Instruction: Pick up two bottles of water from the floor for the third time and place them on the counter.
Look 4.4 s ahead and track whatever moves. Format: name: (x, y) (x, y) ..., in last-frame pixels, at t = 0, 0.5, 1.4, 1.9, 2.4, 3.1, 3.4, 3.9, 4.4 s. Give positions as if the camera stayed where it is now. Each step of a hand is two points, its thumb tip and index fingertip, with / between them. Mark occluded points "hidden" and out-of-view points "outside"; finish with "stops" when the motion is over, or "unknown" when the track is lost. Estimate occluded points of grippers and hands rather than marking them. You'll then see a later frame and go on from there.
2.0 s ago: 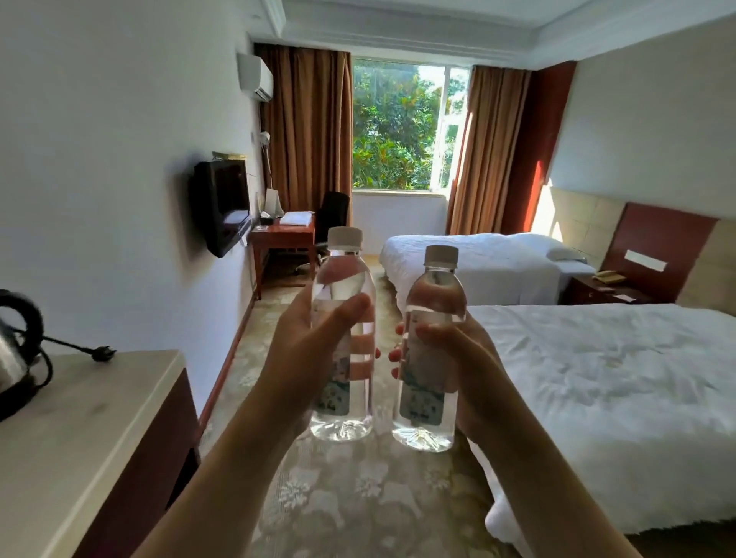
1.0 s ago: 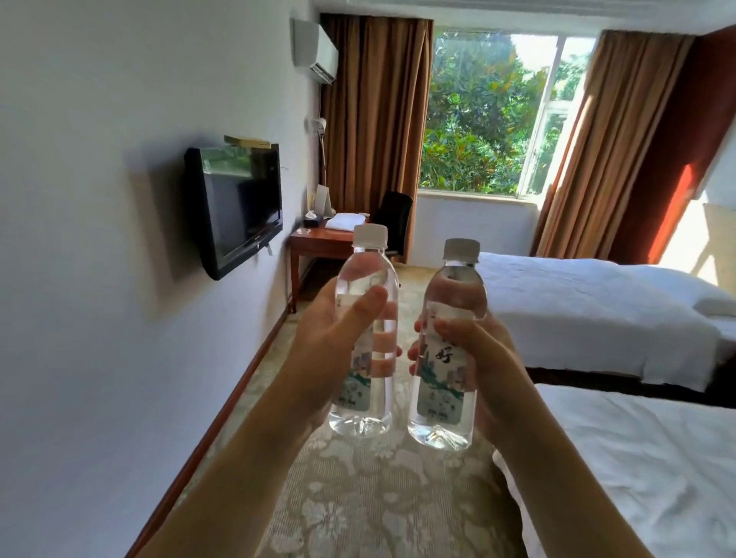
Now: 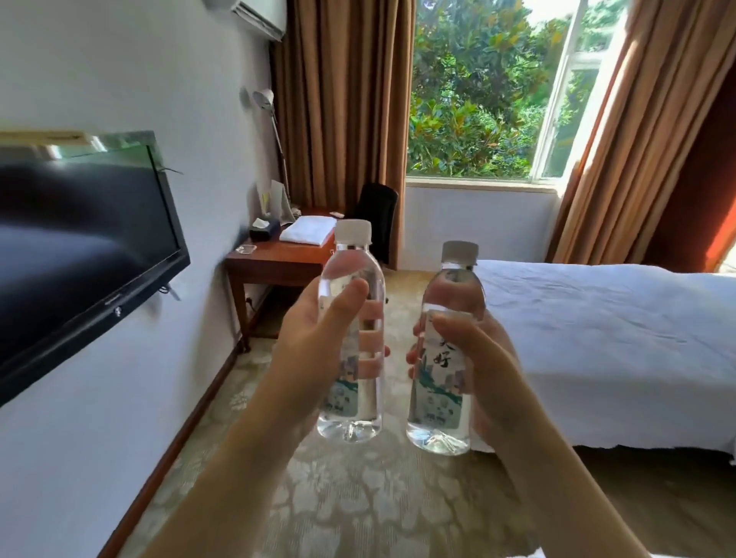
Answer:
clear water bottle with white cap: (351, 335) (319, 221) (338, 173) (318, 176) (299, 195) (294, 230) (295, 237) (267, 242) (258, 240)
clear water bottle with white cap: (446, 351) (360, 220) (361, 172) (336, 176) (309, 200) (300, 238) (304, 247) (274, 246) (259, 245)
left hand: (359, 284)/(370, 276) (321, 188)/(325, 186) (346, 164)/(342, 158) (324, 168)/(318, 165) (305, 197)/(296, 194) (301, 234)/(289, 234) (302, 240)/(291, 240) (276, 246)/(266, 248) (267, 243)/(258, 246)
right hand: (431, 328)/(420, 310) (344, 200)/(346, 200) (356, 162)/(353, 162) (330, 169)/(329, 168) (309, 198)/(303, 194) (304, 235)/(294, 228) (307, 242)/(298, 239) (279, 248)/(275, 243) (267, 248)/(262, 246)

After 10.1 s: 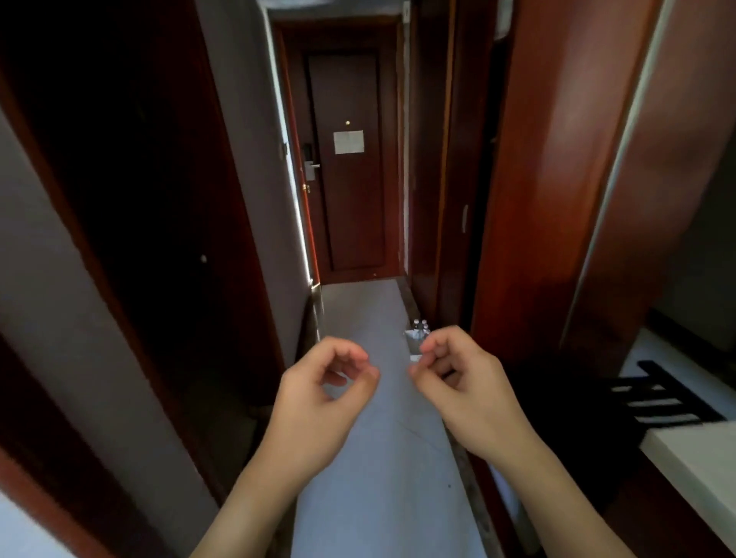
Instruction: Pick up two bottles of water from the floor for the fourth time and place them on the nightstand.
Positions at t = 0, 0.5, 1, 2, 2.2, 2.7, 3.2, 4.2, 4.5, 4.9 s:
clear water bottle with white cap: hidden hidden hidden (417, 328) (417, 328) (417, 328) (417, 328) (417, 328) (419, 310) (420, 254)
clear water bottle with white cap: hidden hidden hidden (431, 342) (431, 342) (431, 342) (431, 342) (433, 346) (429, 326) (428, 266)
left hand: (374, 371)/(369, 363) (333, 235)/(330, 234) (358, 198)/(358, 199) (373, 191)/(373, 189) (383, 198)/(383, 195) (403, 225)/(404, 225) (408, 272)/(411, 269) (416, 333)/(420, 329) (418, 312)/(421, 313) (420, 254)/(423, 257)
right hand: (409, 369)/(418, 357) (359, 247)/(362, 239) (372, 198)/(376, 197) (385, 190)/(388, 188) (399, 200)/(400, 196) (416, 238)/(419, 236) (416, 285)/(421, 285) (426, 344)/(435, 348) (425, 324)/(432, 329) (427, 265)/(430, 268)

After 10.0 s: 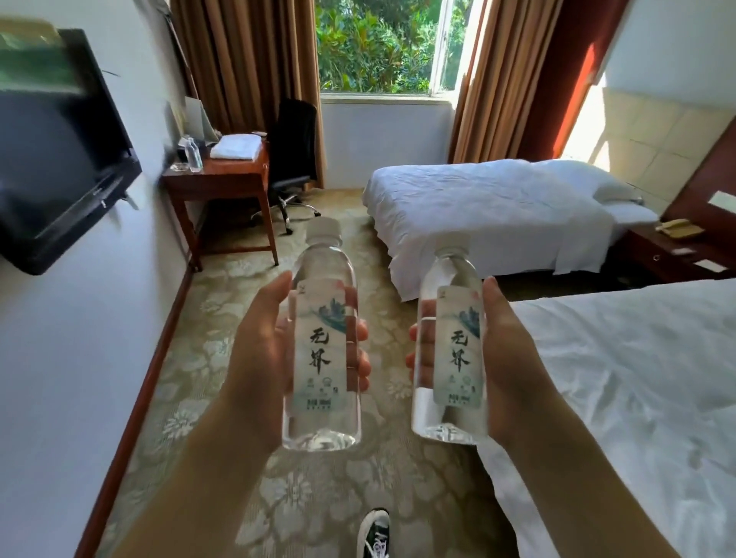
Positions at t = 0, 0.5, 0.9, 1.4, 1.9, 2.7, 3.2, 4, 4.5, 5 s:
clear water bottle with white cap: (322, 339) (310, 172) (336, 134) (416, 118) (472, 108) (569, 101) (637, 95) (712, 107) outside outside
clear water bottle with white cap: (450, 342) (387, 191) (387, 143) (452, 136) (507, 130) (590, 117) (660, 120) (732, 127) outside outside
left hand: (302, 277)/(367, 308) (297, 139)/(332, 157) (331, 109)/(353, 126) unknown
right hand: (485, 281)/(420, 315) (400, 155)/(365, 179) (404, 121)/(377, 131) (469, 114)/(451, 129) (522, 101)/(517, 125) (611, 105)/(593, 113) (681, 107)/(663, 116) outside/(734, 126) outside outside

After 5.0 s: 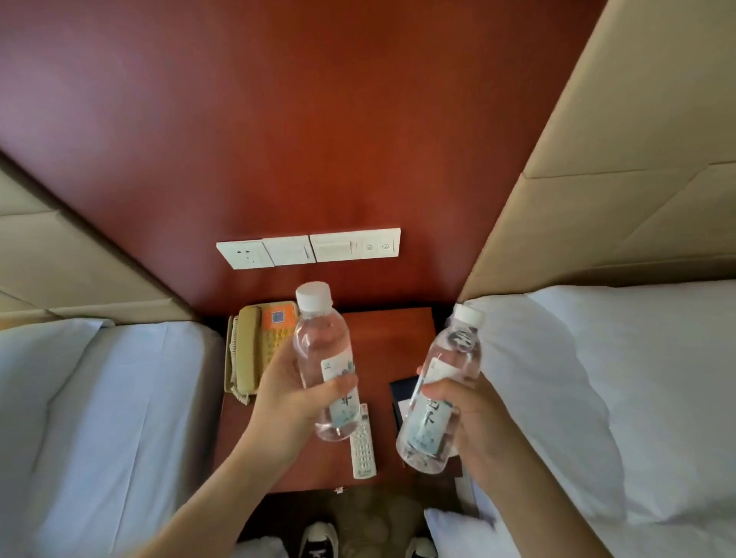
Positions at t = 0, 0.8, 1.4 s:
clear water bottle with white cap: (327, 364) (347, 336) (351, 316)
clear water bottle with white cap: (442, 390) (389, 341) (387, 312)
left hand: (355, 383)/(336, 343) (354, 356)/(347, 327) (355, 342)/(355, 319)
right hand: (422, 396)/(422, 368) (376, 359)/(386, 332) (372, 338)/(378, 316)

